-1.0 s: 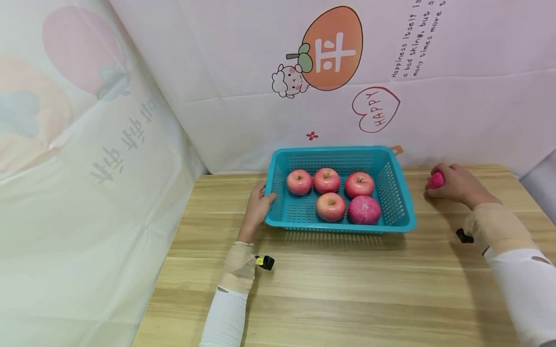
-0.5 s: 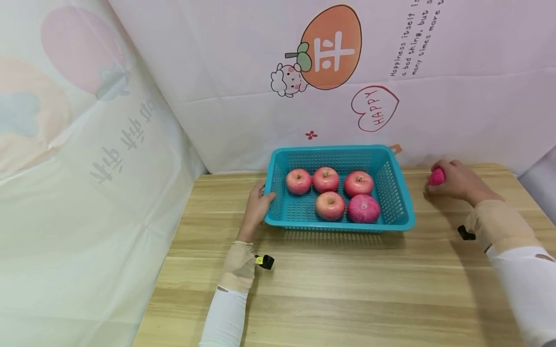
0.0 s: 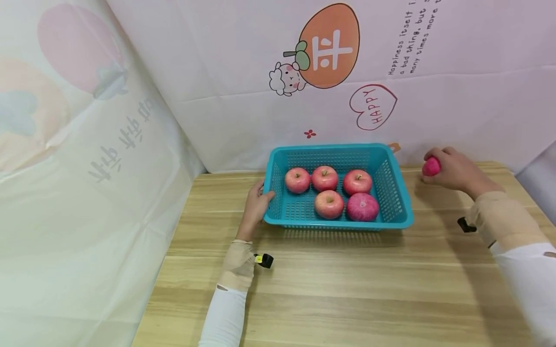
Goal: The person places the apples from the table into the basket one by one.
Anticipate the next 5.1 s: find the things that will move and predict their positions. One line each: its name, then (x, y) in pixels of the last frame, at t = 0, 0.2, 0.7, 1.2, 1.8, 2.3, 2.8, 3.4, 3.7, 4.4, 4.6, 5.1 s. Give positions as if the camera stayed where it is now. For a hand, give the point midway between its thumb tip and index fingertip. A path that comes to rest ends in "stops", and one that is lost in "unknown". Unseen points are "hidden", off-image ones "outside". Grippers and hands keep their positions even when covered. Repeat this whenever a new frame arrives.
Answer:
bright magenta-pink apple: (432, 167) (426, 164) (414, 160) (406, 159) (397, 159) (387, 159) (379, 160) (364, 163) (356, 167) (337, 176) (332, 178) (319, 184)
right hand: (428, 169) (422, 167) (410, 163) (402, 162) (393, 163) (383, 163) (375, 163) (361, 168) (352, 172) (332, 182) (327, 184) (316, 188)

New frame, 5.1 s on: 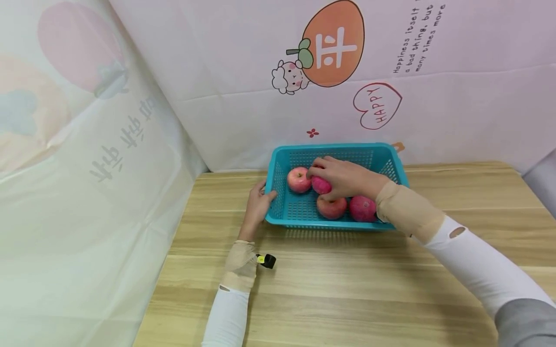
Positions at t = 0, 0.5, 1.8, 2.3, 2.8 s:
bright magenta-pink apple: (321, 184) (312, 187) (298, 202) (298, 206) (299, 210)
right hand: (319, 188) (310, 191) (298, 207) (297, 211) (297, 213)

